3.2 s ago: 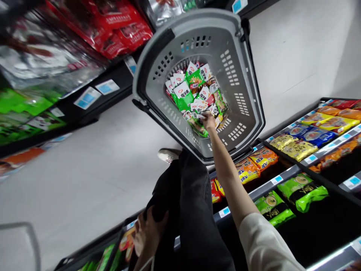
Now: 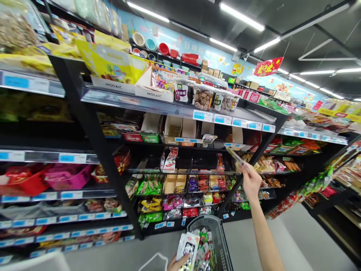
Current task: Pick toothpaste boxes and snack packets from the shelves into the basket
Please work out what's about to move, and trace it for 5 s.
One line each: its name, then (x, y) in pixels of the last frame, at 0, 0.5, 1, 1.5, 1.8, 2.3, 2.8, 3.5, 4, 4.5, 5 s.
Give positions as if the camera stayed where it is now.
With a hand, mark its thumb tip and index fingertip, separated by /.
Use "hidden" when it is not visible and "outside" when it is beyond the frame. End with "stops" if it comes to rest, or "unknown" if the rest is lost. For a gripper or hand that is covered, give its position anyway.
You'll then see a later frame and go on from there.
white seaweed snack packet: (236, 157) (213, 133) (208, 138) (208, 138) (208, 138) hidden hidden hidden hidden hidden hidden
white seaweed snack packet: (190, 251) (192, 240) (193, 226) (196, 209) (211, 152) (215, 131) (208, 140) (208, 140) hidden hidden hidden
white seaweed snack packet: hidden hidden hidden (185, 211) (186, 231) (190, 248) (193, 238) (216, 156) (213, 133) (208, 139) hidden
white seaweed snack packet: hidden hidden hidden hidden hidden hidden (182, 221) (190, 230) (186, 239) (195, 227) (218, 135)
right hand: (242, 168)/(239, 163) (219, 133)/(216, 133) (207, 160)/(204, 157) (197, 200)/(205, 194) (222, 157)/(223, 159) (220, 133)/(220, 133) (211, 168)/(210, 167) (231, 156)/(233, 157) (219, 132)/(221, 133) (192, 204)/(195, 199) (231, 142)/(230, 142)

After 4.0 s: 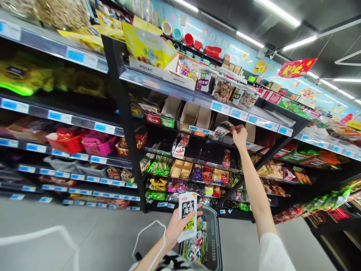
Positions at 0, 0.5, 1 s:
white seaweed snack packet: (188, 215) (197, 207) (233, 128)
left hand: (198, 211)/(198, 204) (204, 204)/(205, 198) (200, 209)/(202, 204)
right hand: (232, 127)/(234, 128) (197, 186)/(201, 184) (244, 136)/(243, 136)

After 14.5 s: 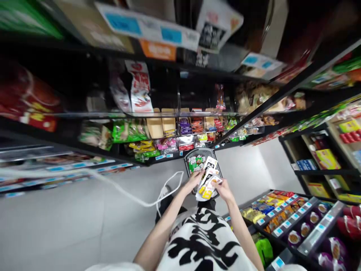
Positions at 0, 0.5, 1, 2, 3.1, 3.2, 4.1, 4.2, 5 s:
white seaweed snack packet: (209, 166) (177, 165) (159, 172) (199, 150) (221, 6) (226, 4) (236, 16) stops
white seaweed snack packet: (211, 177) (196, 174) (164, 185) (210, 169) hidden hidden (258, 171) (258, 173) (265, 166)
yellow and white snack packet: (208, 188) (190, 192) (168, 202) (206, 185) hidden hidden (247, 187) (249, 188) (254, 183)
left hand: (205, 170)/(206, 175) (185, 173)/(184, 163) (157, 174)/(167, 166) (207, 163)/(205, 150) outside outside (263, 175)/(265, 168) (263, 176)/(263, 169) (281, 163)/(279, 158)
right hand: (211, 183)/(211, 181) (196, 188)/(198, 185) (164, 197)/(169, 188) (208, 181)/(208, 175) unknown

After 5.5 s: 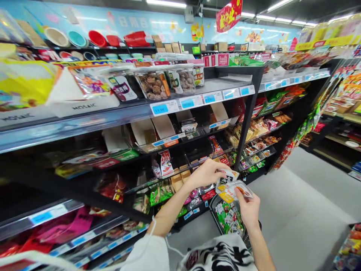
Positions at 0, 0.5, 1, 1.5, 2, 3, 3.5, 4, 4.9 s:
white seaweed snack packet: (227, 178) (189, 116) (181, 118) hidden hidden hidden hidden hidden hidden
yellow and white snack packet: (236, 191) (240, 196) (240, 201) (244, 203) (241, 198) (237, 198) (234, 194) (229, 193) (215, 199)
yellow and white snack packet: hidden hidden hidden hidden (232, 199) (212, 189) (212, 192) (208, 195) (213, 198)
left hand: (226, 174)/(232, 173) (175, 117)/(174, 113) (177, 117)/(179, 115) (174, 116)/(177, 113) (182, 122)/(184, 119) (213, 192)/(209, 184) (211, 193)/(207, 185) (209, 187)/(209, 186) (212, 188)/(208, 186)
right hand: (236, 189)/(236, 186) (241, 193)/(240, 192) (240, 198)/(239, 197) (244, 200)/(243, 200) (241, 195)/(240, 191) (238, 194)/(241, 194) (231, 197)/(233, 193) (227, 197)/(230, 192) (219, 198)/(217, 198)

